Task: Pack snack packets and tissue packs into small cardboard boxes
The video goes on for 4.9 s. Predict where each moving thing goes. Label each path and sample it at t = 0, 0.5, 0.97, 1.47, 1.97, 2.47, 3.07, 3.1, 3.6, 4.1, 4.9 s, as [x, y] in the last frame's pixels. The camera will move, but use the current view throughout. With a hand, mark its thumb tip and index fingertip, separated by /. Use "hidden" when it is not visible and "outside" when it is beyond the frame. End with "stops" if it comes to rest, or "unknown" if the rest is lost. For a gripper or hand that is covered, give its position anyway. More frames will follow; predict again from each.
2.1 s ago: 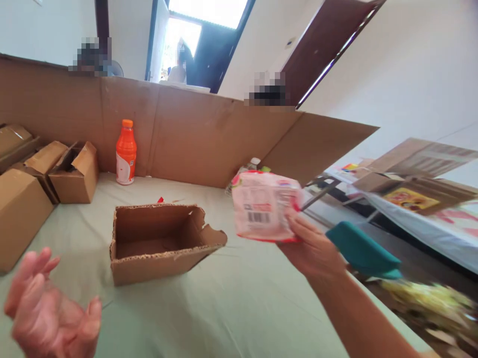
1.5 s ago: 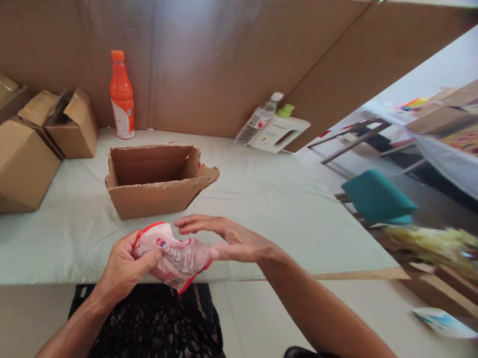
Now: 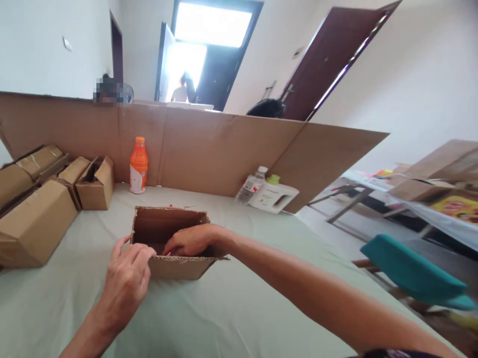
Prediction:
pink snack packet: [203, 264] [184, 250] [184, 250] [184, 250] [184, 250] [184, 250] hidden hidden hidden hidden hidden
red and white snack packet: hidden hidden hidden [205, 217] [214, 208] [233, 190] [162, 244] [161, 244] [173, 238] [173, 238] hidden
cardboard box with torn flaps: [172, 244] [174, 244] [177, 239] [181, 239] [178, 246] [177, 247] [175, 247] [175, 247] [175, 246] [176, 245] [177, 249]
left hand: [139, 259]/[157, 257] [140, 258]/[156, 256] [145, 261]/[155, 260] [144, 259]/[157, 259] [141, 266]/[156, 264] [141, 267]/[157, 264] [142, 267]/[154, 263] [142, 267]/[154, 263] [143, 262]/[134, 238] [143, 247]/[136, 229] [153, 254]/[160, 244]
right hand: [176, 257]/[161, 265] [186, 229]/[173, 234] [202, 237]/[193, 221] [208, 234]/[205, 233] unknown

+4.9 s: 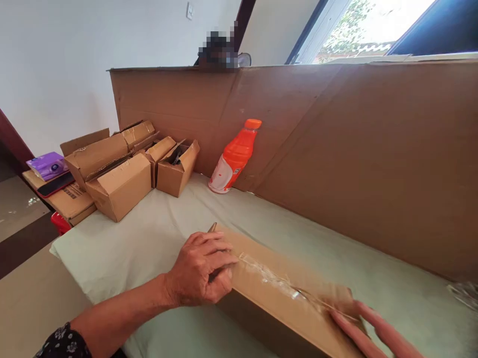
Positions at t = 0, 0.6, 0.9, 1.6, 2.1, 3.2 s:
cardboard box with torn flaps: [280, 298] [183, 236] [147, 196] [148, 186] stops
left hand: [228, 273]/[241, 266] [168, 277]/[174, 256] [146, 222]/[146, 206] [169, 259]/[170, 239] [183, 318]/[187, 285] outside/[186, 325]

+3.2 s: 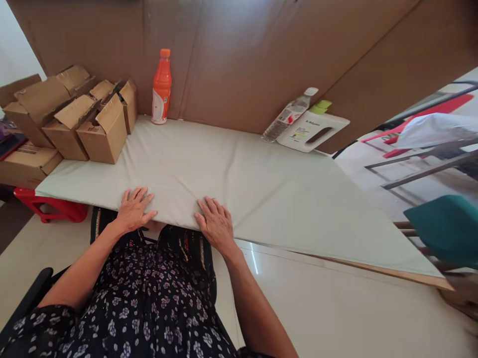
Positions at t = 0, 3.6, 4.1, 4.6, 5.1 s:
pink snack packet: hidden [106, 137] [110, 101] [147, 110] [176, 117]
red and white snack packet: hidden [87, 122] [81, 79] [138, 91] [175, 99]
cardboard box with torn flaps: [103, 131] [82, 123] [94, 132] [85, 128] [85, 128]
left hand: [154, 210]/[152, 195] [146, 153]/[143, 150] [141, 150]/[136, 145] [143, 150]/[141, 146] [142, 158]/[141, 149]
right hand: [198, 213]/[197, 202] [106, 126]/[110, 132] [112, 78]/[116, 87] unknown

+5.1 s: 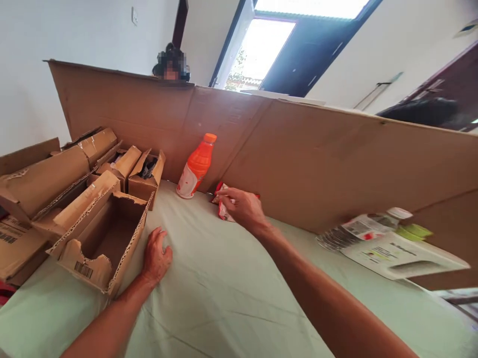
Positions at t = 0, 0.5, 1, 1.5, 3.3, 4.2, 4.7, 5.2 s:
red and white snack packet: [238, 198] [227, 198] stops
white and orange nut packet: hidden hidden hidden hidden hidden hidden [168, 141] [240, 230]
left hand: [166, 247]/[166, 233] [165, 249]/[155, 225] [166, 250]/[158, 228] [166, 249]/[161, 227] [165, 245]/[170, 235] stops
right hand: [224, 196]/[215, 193] [158, 181]/[154, 183] [147, 186]/[150, 185] [151, 189]/[147, 196] unknown

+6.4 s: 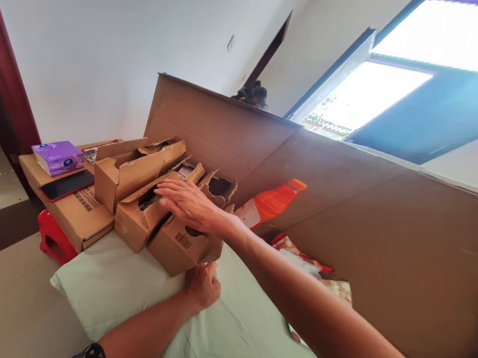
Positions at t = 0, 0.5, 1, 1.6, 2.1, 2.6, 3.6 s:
large red snack bag: hidden [162, 209] [168, 205] [177, 197] [222, 168] [327, 98] [330, 340]
long cardboard box: [146, 212] [147, 215] [144, 212] [141, 198] [136, 207] [138, 192] [164, 209]
left hand: [223, 278]/[217, 269] [223, 277]/[219, 268] [223, 280]/[218, 273] [235, 292]/[239, 288] [138, 236]/[101, 197] [145, 235]/[108, 199] [202, 164]/[196, 157]
right hand: [164, 201]/[156, 197] [163, 209]/[151, 205] [157, 197]/[157, 201] [165, 177]/[166, 183] [154, 193]/[153, 198] [448, 129]/[411, 147] [217, 263]/[208, 264]

